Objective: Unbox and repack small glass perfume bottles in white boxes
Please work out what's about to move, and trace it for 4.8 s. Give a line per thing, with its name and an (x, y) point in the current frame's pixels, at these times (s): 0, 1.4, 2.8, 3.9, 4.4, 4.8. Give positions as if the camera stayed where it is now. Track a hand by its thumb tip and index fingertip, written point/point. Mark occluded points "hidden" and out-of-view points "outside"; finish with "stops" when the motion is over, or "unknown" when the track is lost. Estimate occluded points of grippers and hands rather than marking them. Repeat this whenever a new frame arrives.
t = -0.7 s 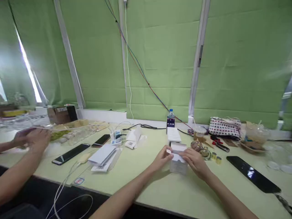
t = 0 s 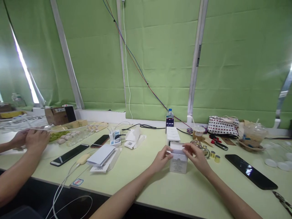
white perfume box: (178, 160) (180, 163) (180, 162) (179, 161) (179, 161) (185, 163)
left hand: (174, 155)/(172, 153) (176, 158)/(174, 155) (175, 159)/(175, 146) (174, 158)/(172, 144) (174, 156)/(170, 142) (181, 176)/(170, 144)
right hand: (184, 150)/(183, 148) (186, 153)/(186, 146) (187, 151)/(179, 148) (186, 151)/(181, 148) (187, 148)/(179, 147) (192, 145)/(185, 150)

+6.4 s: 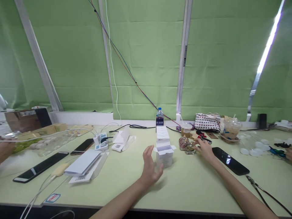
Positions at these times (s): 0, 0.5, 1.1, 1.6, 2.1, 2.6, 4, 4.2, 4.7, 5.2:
round glass perfume bottle with greenish contents: (191, 148) (189, 163) (187, 165) (188, 166) (188, 167) (188, 165) (189, 170) stops
small gold spray nozzle: hidden hidden hidden hidden (203, 169) hidden (191, 158) (190, 158) (189, 161) (189, 161)
left hand: (161, 164)/(154, 148) (190, 171)/(187, 154) (189, 168)/(187, 158) (190, 169)/(187, 157) (189, 167)/(189, 161) (189, 168)/(189, 161) (191, 168)/(193, 158) (191, 168)/(193, 158) (192, 168)/(194, 162) (192, 168)/(194, 163)
right hand: (192, 144)/(193, 142) (192, 164)/(192, 160) (201, 153)/(204, 153) (207, 171)/(203, 169) (205, 162)/(198, 159) (203, 165)/(201, 165) (192, 156)/(190, 155) (192, 156)/(189, 155) (191, 158)/(189, 159) (191, 158)/(187, 158)

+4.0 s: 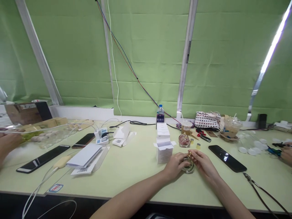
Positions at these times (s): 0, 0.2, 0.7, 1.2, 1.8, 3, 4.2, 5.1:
gold bottle cap: hidden hidden hidden hidden hidden (207, 160) (202, 153) (196, 156)
left hand: (190, 163)/(192, 154) (190, 163)/(192, 154) (191, 164)/(193, 158) (190, 164)/(192, 159) (191, 165)/(191, 160) (190, 164)/(189, 158) (190, 165)/(186, 151) (195, 177)/(195, 162)
right hand: (192, 152)/(189, 151) (191, 152)/(188, 151) (190, 154)/(188, 155) (190, 154)/(187, 154) (190, 156)/(186, 156) (190, 156)/(189, 149) (204, 153)/(202, 149) (199, 157)/(197, 152)

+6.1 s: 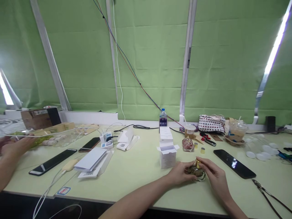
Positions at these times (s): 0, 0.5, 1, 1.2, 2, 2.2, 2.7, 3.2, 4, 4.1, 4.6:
white perfume box: (168, 158) (168, 158) (168, 158) (168, 158) (168, 158) (168, 158) (168, 158) (177, 161) stops
round glass perfume bottle with greenish contents: (197, 173) (196, 172) (196, 172) (196, 172) (196, 171) (197, 172) (197, 169) (182, 149) (174, 155) (175, 156) (174, 158)
gold bottle cap: (198, 164) (198, 164) (197, 164) (197, 163) (198, 162) (198, 162) (197, 161) (190, 143) (180, 153) (181, 154) hidden
left hand: (200, 181)/(199, 166) (201, 181)/(200, 166) (200, 180)/(199, 165) (200, 180)/(199, 164) (196, 179)/(193, 160) (191, 175)/(194, 159) (163, 154)/(160, 145) (173, 164)/(171, 154) (172, 166)/(171, 154) stops
right hand: (200, 165)/(197, 159) (200, 164)/(196, 160) (199, 165)/(195, 161) (200, 164)/(196, 160) (199, 165)/(196, 156) (198, 167)/(196, 156) (197, 166)/(190, 156) (186, 147)/(185, 141) (181, 155)/(173, 151) (181, 156)/(175, 153) (176, 162)/(174, 162)

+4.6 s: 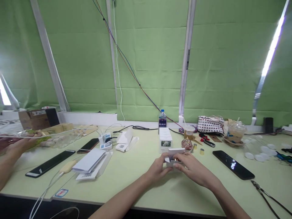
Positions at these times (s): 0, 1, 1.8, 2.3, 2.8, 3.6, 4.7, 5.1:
left hand: (173, 168)/(172, 156) (174, 169)/(175, 158) (174, 167)/(175, 158) (172, 166)/(173, 158) (172, 164)/(172, 157) (172, 160)/(165, 150) (171, 160)/(168, 154) (171, 159)/(169, 155)
right hand: (175, 163)/(173, 163) (175, 163)/(173, 166) (175, 165)/(172, 161) (176, 161)/(173, 160) (178, 158)/(173, 156) (183, 155)/(184, 155) (182, 150)/(182, 146) (180, 150)/(180, 148)

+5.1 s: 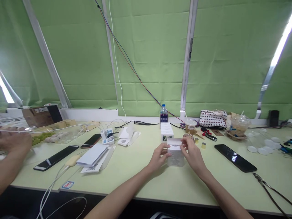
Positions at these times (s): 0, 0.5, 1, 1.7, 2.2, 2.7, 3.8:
right hand: (182, 144)/(181, 142) (179, 148)/(172, 145) (178, 147)/(171, 146) (178, 148)/(171, 147) (178, 147)/(172, 145) stops

